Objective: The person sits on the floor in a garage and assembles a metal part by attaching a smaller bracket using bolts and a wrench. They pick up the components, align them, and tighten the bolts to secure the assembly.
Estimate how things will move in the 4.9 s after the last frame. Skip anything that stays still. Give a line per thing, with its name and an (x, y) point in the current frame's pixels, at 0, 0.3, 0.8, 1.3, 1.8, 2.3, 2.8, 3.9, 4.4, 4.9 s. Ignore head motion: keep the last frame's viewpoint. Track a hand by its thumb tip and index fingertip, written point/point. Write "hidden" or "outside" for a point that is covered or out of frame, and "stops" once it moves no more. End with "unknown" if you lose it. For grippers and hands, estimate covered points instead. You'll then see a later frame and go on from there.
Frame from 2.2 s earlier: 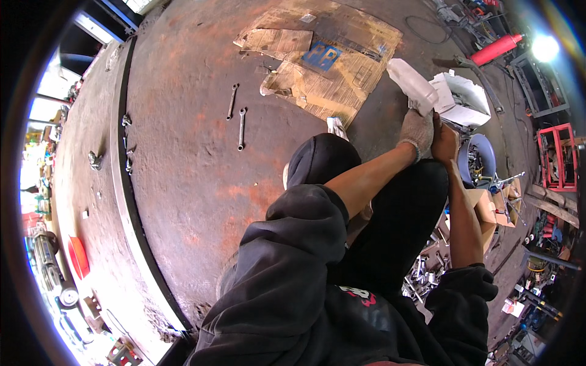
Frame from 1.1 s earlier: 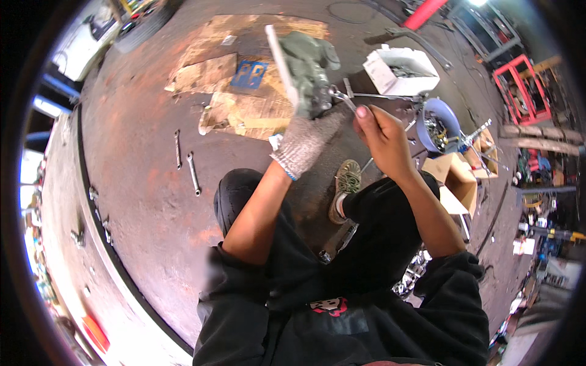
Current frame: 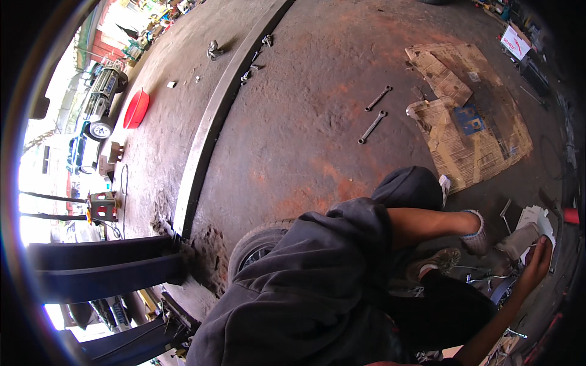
metal heat shield with bracket: (518, 242) (521, 231) (525, 178) (512, 155) (359, 92) (282, 242) (305, 221) (239, 235) (184, 115) (184, 141)
small steel wrench: (518, 240) (517, 237) (515, 232) (506, 201) (495, 175) hidden hidden (289, 77) (291, 76) (263, 63)
left hand: (477, 255)/(481, 247) (477, 255)/(477, 249) (507, 226)/(502, 227) (521, 205)/(514, 210) (383, 117)/(388, 123) (295, 245)/(291, 247) (311, 218)/(311, 231) (244, 223)/(256, 233) (194, 112)/(200, 115) (193, 137)/(195, 138)
right hand: (543, 239)/(537, 238) (539, 238)/(539, 230) (523, 247)/(524, 238) (529, 262)/(530, 239) (492, 189)/(487, 188) (426, 227)/(423, 229) (408, 97)/(408, 101) (293, 74)/(296, 74) (293, 76)/(299, 75) (288, 73)/(294, 73)

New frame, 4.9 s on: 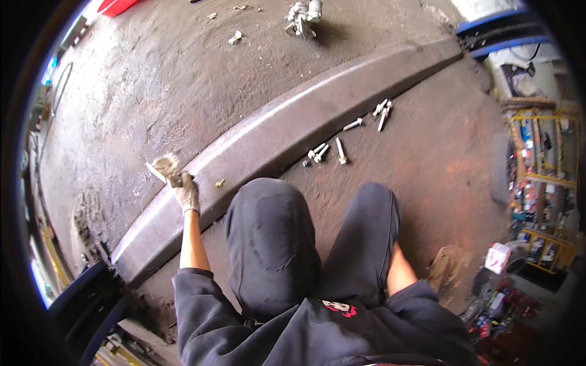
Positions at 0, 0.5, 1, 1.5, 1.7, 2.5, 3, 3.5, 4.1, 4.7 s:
metal heat shield with bracket: (165, 168) (176, 175) (175, 174) (153, 206) (144, 175) (210, 75) (185, 26) outside outside outside
small steel wrench: (363, 169) (362, 130) (273, 43) (271, 40) (268, 41) (300, 29) (216, 2) outside outside hidden
left hand: (184, 173)/(185, 174) (191, 178)/(199, 186) (190, 174)/(195, 185) (183, 180)/(193, 195) (174, 163)/(185, 179) (222, 78)/(222, 84) (202, 30)/(205, 32) outside outside (194, 15)/(185, 27)
right hand: (368, 208)/(371, 209) (344, 156)/(346, 164) (270, 44)/(272, 52) (269, 45)/(272, 46) (271, 44)/(275, 44) (305, 33)/(302, 35) outside/(229, 6) outside outside (209, 1)/outside

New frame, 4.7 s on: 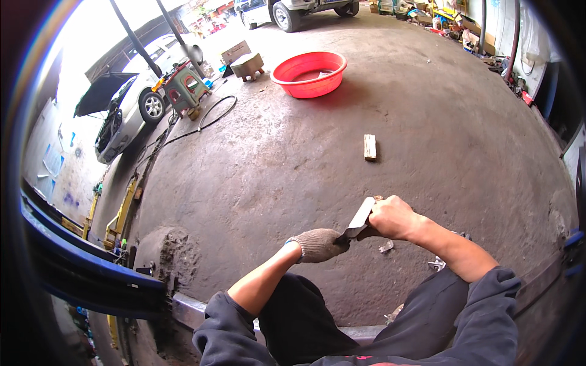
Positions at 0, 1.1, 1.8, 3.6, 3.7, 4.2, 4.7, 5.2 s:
metal heat shield with bracket: (361, 218) (344, 177) (337, 173) (344, 173) (344, 173) (347, 177) (342, 199) (334, 174)
small steel wrench: hidden (357, 210) (352, 206) (361, 240) (361, 240) (354, 207) (351, 219) (344, 213)
left hand: (347, 248)/(335, 249) (348, 199)/(345, 217) (343, 198)/(342, 212) (347, 206)/(340, 211) (346, 208)/(341, 208) (346, 209)/(344, 216) (348, 219)/(343, 236) (337, 203)/(336, 222)
right hand: (368, 230)/(377, 223) (354, 201)/(355, 216) (351, 197)/(352, 212) (353, 198)/(351, 218) (353, 198)/(350, 218) (351, 203)/(355, 218) (354, 222)/(370, 220) (343, 205)/(346, 219)

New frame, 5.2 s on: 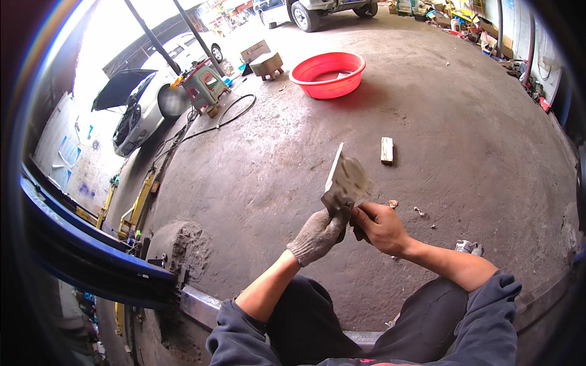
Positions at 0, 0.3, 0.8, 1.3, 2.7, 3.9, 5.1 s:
metal heat shield with bracket: (345, 178) (350, 180) (354, 180) (357, 195) (345, 176) (352, 186) (351, 193)
small steel wrench: (353, 218) (357, 213) (360, 214) hidden (357, 204) (357, 211) (352, 221)
left hand: (346, 208)/(345, 227) (349, 210)/(349, 222) (354, 213)/(351, 221) (359, 224)/(350, 243) (350, 213)/(351, 212) (349, 212)/(347, 225) (346, 218)/(341, 236)
right hand: (352, 210)/(355, 224) (358, 205)/(359, 222) (359, 207)/(360, 223) (363, 226)/(381, 223) (360, 203)/(359, 222) (357, 207)/(358, 220) (356, 223)/(369, 225)

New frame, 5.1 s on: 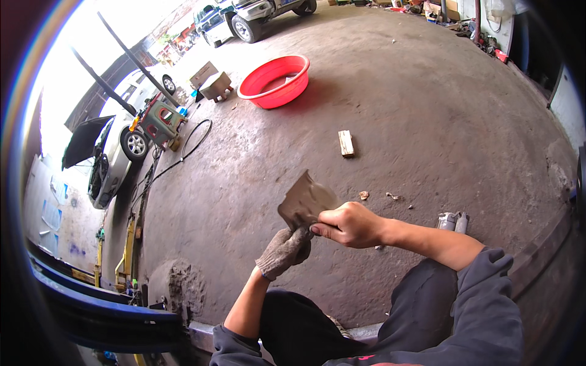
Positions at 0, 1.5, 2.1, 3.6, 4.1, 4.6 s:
metal heat shield with bracket: (307, 201) (318, 211) (297, 195) (304, 195) (321, 229) (305, 196)
small steel wrench: (313, 230) (323, 230) (311, 218) stops
left hand: (308, 227)/(308, 246) (319, 239)/(323, 250) (303, 221)/(307, 238) (308, 227)/(309, 237) (319, 254)/(309, 266) (307, 225)/(308, 240)
right hand: (316, 231)/(332, 229) (328, 240)/(343, 232) (309, 220)/(321, 230) (310, 219)/(321, 230) (325, 255)/(340, 246) (311, 219)/(322, 228)

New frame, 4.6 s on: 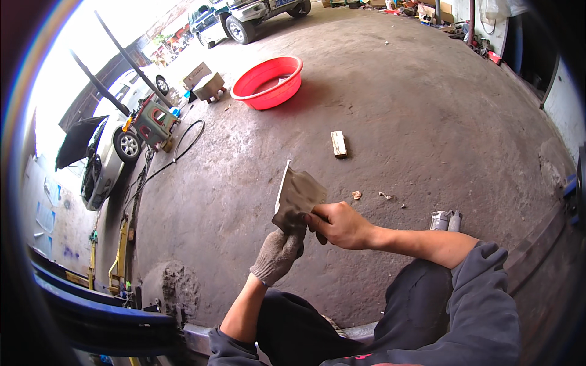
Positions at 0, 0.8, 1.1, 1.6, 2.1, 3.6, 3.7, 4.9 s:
metal heat shield with bracket: (298, 196) (310, 217) (295, 197) (293, 193) (304, 208) (289, 203) (288, 202) (291, 199)
small steel wrench: (307, 217) (303, 223) (302, 225) (303, 215) hidden (299, 231) (298, 231) (301, 221)
left hand: (300, 225)/(301, 240) (309, 247)/(303, 262) (296, 226)/(298, 246) (299, 225)/(304, 233) (306, 240)/(303, 253) (289, 233)/(292, 245) (290, 232)/(292, 245) (295, 231)/(296, 239)
right hand: (304, 218)/(315, 227) (323, 246)/(336, 236) (308, 228)/(323, 226) (303, 215)/(315, 228) (313, 239)/(326, 235) (302, 239)/(315, 237) (300, 236)/(310, 237) (299, 223)/(310, 232)

